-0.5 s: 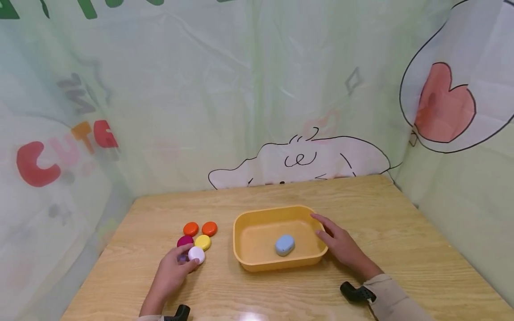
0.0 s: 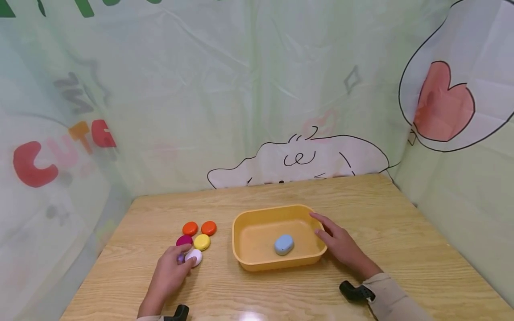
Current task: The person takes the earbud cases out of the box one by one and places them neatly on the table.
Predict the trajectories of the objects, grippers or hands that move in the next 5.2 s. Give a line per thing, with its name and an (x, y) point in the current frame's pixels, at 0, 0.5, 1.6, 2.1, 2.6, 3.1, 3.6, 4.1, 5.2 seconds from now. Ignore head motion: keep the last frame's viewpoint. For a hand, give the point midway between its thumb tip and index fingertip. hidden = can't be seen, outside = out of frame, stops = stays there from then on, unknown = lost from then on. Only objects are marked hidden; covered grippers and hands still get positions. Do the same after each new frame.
light blue earbud case: (284, 244) (284, 244) (284, 244) (284, 244) (284, 245) (287, 245) (288, 245) (291, 241) (284, 232)
left hand: (206, 251) (227, 232) (286, 223) (292, 234) (299, 240) (302, 245) (303, 245) (304, 239) (301, 231)

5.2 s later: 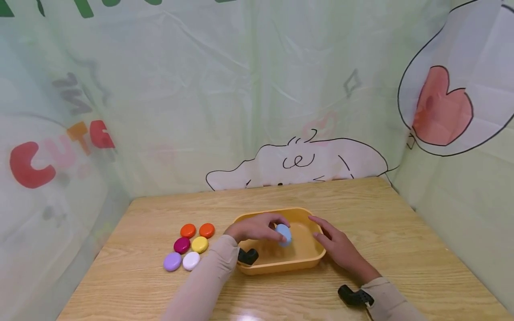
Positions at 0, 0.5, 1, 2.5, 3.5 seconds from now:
light blue earbud case: (283, 235) (276, 229) (268, 227) (208, 244) (176, 268)
left hand: (299, 234) (292, 228) (284, 225) (226, 240) (195, 262)

